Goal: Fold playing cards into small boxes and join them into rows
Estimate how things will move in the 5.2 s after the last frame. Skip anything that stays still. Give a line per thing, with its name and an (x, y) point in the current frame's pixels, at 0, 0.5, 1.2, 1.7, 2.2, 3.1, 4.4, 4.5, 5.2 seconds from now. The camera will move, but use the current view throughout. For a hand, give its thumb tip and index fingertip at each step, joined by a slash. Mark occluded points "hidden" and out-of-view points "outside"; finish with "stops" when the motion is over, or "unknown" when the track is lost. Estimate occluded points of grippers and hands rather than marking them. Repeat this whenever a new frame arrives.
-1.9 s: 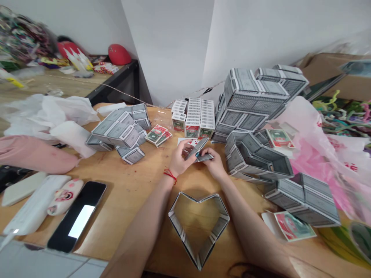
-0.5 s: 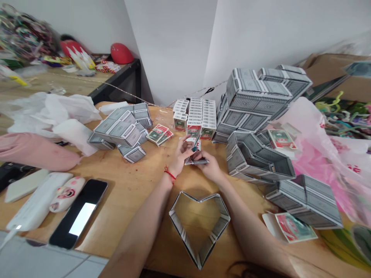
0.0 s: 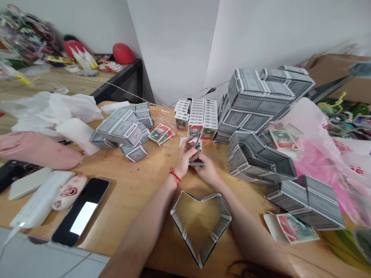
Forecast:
grey folded-card strip: (197, 141) (193, 140) (175, 145) (172, 143) (173, 139) (168, 137) (171, 140) (172, 140) (179, 141)
small grey folded-card sleeve: (197, 163) (195, 162) (191, 164) (191, 159) (190, 155) (185, 149) (182, 150) (182, 150) (184, 153)
red diamond playing card: hidden hidden (191, 144) (191, 144) (191, 144) (202, 149) (194, 154) stops
left hand: (196, 148)/(193, 138) (193, 147)/(194, 140) (183, 147)/(179, 138) (184, 149)/(178, 137) (181, 142)/(179, 135) (177, 141)/(176, 133) (177, 146)/(179, 137) (177, 146)/(180, 138) (180, 146)/(183, 142)
right hand: (193, 165)/(193, 164) (192, 164)/(193, 163) (191, 166)/(186, 164) (192, 164)/(193, 150) (196, 160)/(197, 146) (208, 149)/(208, 149) (200, 157)/(197, 148) stops

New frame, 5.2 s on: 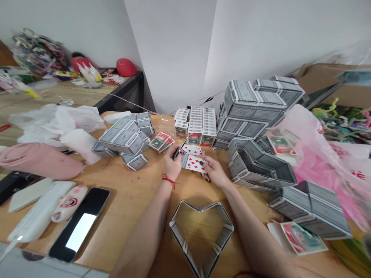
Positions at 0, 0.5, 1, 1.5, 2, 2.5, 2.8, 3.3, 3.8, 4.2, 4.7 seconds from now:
grey folded-card strip: (180, 148) (182, 147) (188, 150) (189, 149) (175, 139) (159, 144) (158, 143) (175, 137) (184, 144) (185, 148) (181, 146)
small grey folded-card sleeve: (185, 161) (188, 160) (191, 162) (193, 163) (188, 158) (180, 155) (181, 155) (181, 161) (192, 162) stops
red diamond playing card: (194, 151) (194, 151) (194, 151) (194, 151) (194, 151) (193, 155) (194, 156) (195, 156) (201, 144) stops
left hand: (181, 153)/(183, 149) (185, 151)/(185, 146) (190, 154)/(190, 148) (192, 154)/(193, 148) (183, 149)/(181, 145) (173, 146)/(168, 144) (174, 146)/(172, 145) (173, 146)/(181, 148) (182, 150)/(183, 147) (186, 154)/(184, 140) (185, 158)/(180, 139)
right hand: (201, 163)/(196, 157) (200, 162)/(200, 158) (199, 162)/(199, 159) (199, 161)/(198, 158) (210, 155)/(206, 149) (197, 166)/(197, 153) (197, 165)/(199, 152) (198, 165)/(203, 153) (210, 153)/(207, 153) (209, 153)/(206, 153) (208, 155)/(209, 150)

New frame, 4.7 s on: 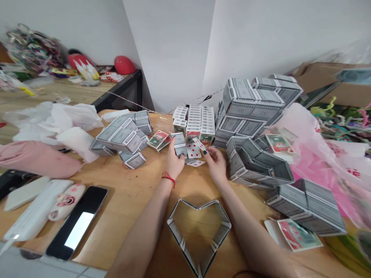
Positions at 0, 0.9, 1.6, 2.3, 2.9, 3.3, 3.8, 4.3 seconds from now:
grey folded-card strip: (179, 144) hidden (165, 144) (167, 139) (182, 142) (174, 141) (171, 141) (166, 141)
small grey folded-card sleeve: (191, 163) (189, 162) (188, 159) (199, 148) (194, 152) (188, 149) (187, 148) (185, 148)
red diamond playing card: (200, 145) hidden (177, 152) (181, 160) (187, 167) (184, 164) stops
right hand: (207, 154)/(207, 148) (189, 172)/(192, 154) (196, 163)/(194, 154) (203, 156)/(203, 153) (201, 160)/(199, 161) (201, 160)/(199, 161) (202, 159)/(202, 161) (202, 159)/(204, 164)

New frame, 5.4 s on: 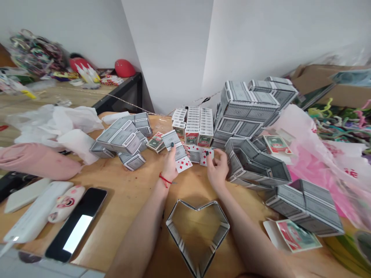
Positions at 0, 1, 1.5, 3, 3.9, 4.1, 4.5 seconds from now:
grey folded-card strip: (173, 144) (176, 154) (177, 154) (188, 152) (190, 158) stops
red diamond playing card: (183, 164) (187, 171) (189, 169) hidden hidden hidden hidden
left hand: (176, 146)/(183, 144) (173, 145)/(180, 147) (176, 146)/(183, 150) (185, 155)/(185, 145) (188, 163)/(185, 152) stops
right hand: (208, 156)/(212, 153) (189, 170)/(191, 172) (190, 168)/(192, 170) (200, 159)/(201, 155) (201, 158)/(202, 162) stops

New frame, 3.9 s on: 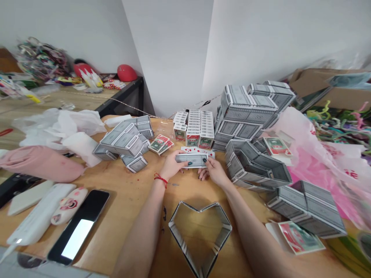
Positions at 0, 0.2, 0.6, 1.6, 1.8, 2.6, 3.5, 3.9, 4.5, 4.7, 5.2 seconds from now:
grey folded-card strip: (191, 160) (191, 160) (191, 160) (183, 161) (179, 163) (175, 162) (175, 161) (173, 160) (168, 160) stops
red diamond playing card: hidden hidden hidden (199, 168) (196, 171) (192, 168) (192, 169) (189, 171) (187, 170) (189, 170) (193, 163)
left hand: (190, 165)/(187, 154) (190, 165)/(187, 154) (189, 162)/(187, 154) (172, 150)/(178, 150) (167, 151)/(172, 156) (165, 151)/(167, 153) (162, 150)/(170, 151) (158, 149)/(169, 151) (154, 149)/(164, 150) (155, 149)/(163, 150) (160, 150)/(163, 149)
right hand: (203, 160)/(203, 164) (203, 160)/(203, 165) (203, 159)/(203, 163) (196, 167)/(196, 162) (192, 169)/(194, 170) (193, 170)/(196, 176) (192, 170)/(195, 175) (189, 172)/(192, 179) (192, 174)/(194, 181) (197, 173)/(199, 179) (201, 170)/(200, 174)

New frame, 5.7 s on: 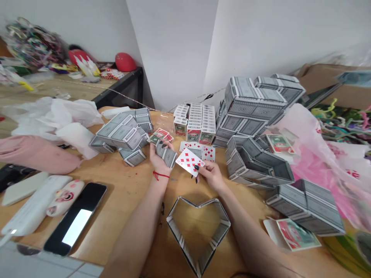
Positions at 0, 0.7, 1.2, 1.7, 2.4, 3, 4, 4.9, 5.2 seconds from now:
grey folded-card strip: (166, 154) (165, 153) (166, 153) (169, 154) (170, 154) (174, 155) (179, 156) (183, 157) (194, 151)
red diamond playing card: (190, 161) (191, 160) (187, 164) (188, 167) (188, 164) (190, 166) (190, 171) (193, 167) hidden
left hand: (154, 142)/(161, 141) (150, 143)/(159, 144) (152, 144)/(160, 144) (156, 143)/(164, 144) (157, 143)/(164, 144) (163, 143)/(170, 146) (169, 142)/(175, 142) (172, 141)/(175, 142) (189, 150)/(183, 143)
right hand: (198, 168)/(197, 173) (197, 165)/(198, 172) (193, 167)/(193, 169) (192, 169)/(195, 173) (193, 166)/(197, 172) (192, 165)/(195, 171) (189, 171)/(192, 174) (191, 167)/(192, 171) (210, 153)/(207, 154)

